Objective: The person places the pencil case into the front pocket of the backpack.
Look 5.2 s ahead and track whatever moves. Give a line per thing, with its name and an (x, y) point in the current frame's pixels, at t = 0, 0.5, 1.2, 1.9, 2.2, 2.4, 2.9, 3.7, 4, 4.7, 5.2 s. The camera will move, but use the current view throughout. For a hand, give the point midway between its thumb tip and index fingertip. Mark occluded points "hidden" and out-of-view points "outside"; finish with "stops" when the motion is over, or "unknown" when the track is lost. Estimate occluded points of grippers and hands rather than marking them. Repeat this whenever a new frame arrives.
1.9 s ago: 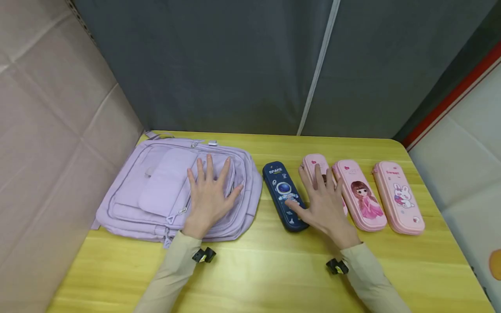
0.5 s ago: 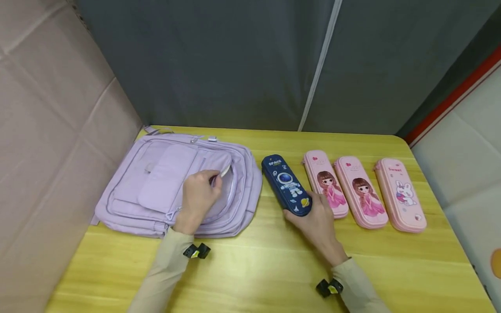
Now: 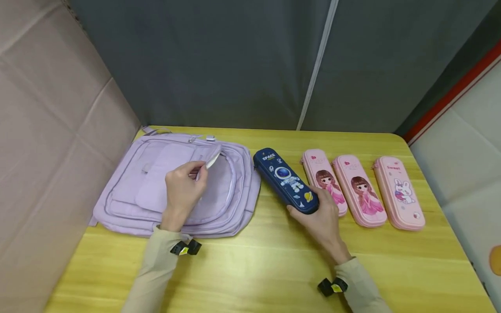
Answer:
lilac backpack's front pocket flap: (200, 170) (195, 168) (190, 170) (185, 169) (185, 167) (185, 167) (190, 169) (191, 170) (192, 169) (185, 172) (184, 172)
navy astronaut pencil case: (286, 180) (254, 189) (218, 195) (197, 194) stops
left hand: (202, 165) (193, 160) (181, 155) (175, 153) (176, 153) (177, 154) (180, 155) (182, 157) (182, 157) (173, 155) (167, 154)
right hand: (299, 198) (272, 204) (238, 202) (218, 197) (216, 192) (212, 192) (211, 191) (267, 174) (293, 173) (331, 192) (332, 202)

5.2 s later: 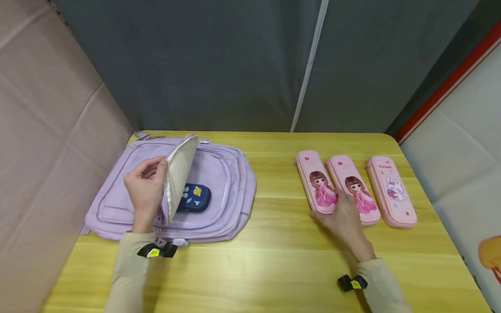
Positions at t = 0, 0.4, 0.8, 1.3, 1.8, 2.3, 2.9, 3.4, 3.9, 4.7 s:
pink princess pencil case: (316, 182) (309, 170) (273, 171) (228, 178) (214, 172) (200, 170) (197, 170) (200, 167) stops
right hand: (327, 202) (322, 189) (293, 188) (249, 186) (235, 178) (222, 175) (214, 173) (247, 173) (299, 176) (359, 193)

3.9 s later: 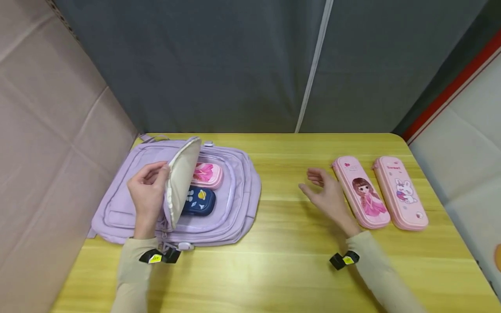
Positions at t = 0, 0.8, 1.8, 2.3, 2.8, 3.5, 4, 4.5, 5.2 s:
pink princess pencil case: (362, 192) (359, 188) (360, 184) (340, 172) (300, 177) (239, 191) (228, 188) (217, 191) (203, 189)
left hand: (164, 164) (165, 164) (166, 166) (167, 165) (169, 165) (169, 163) (170, 158) (177, 155) (176, 155)
right hand: (305, 178) (367, 195) (373, 208) (359, 196) (323, 195) (268, 200) (255, 196) (241, 195) (219, 193)

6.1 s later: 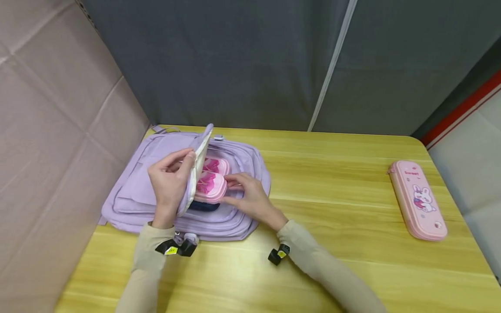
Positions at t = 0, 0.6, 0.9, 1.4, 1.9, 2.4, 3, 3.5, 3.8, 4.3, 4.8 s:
pink bunny pencil case: (419, 200) (419, 200) (419, 200) (419, 200) (419, 200) (419, 200) (417, 195) (415, 190) (396, 180) (340, 166) (288, 169)
right hand: (221, 191) (219, 192) (246, 189) (301, 180) (349, 181) (389, 191) (427, 215) (424, 211) (409, 200) (358, 185) (308, 185)

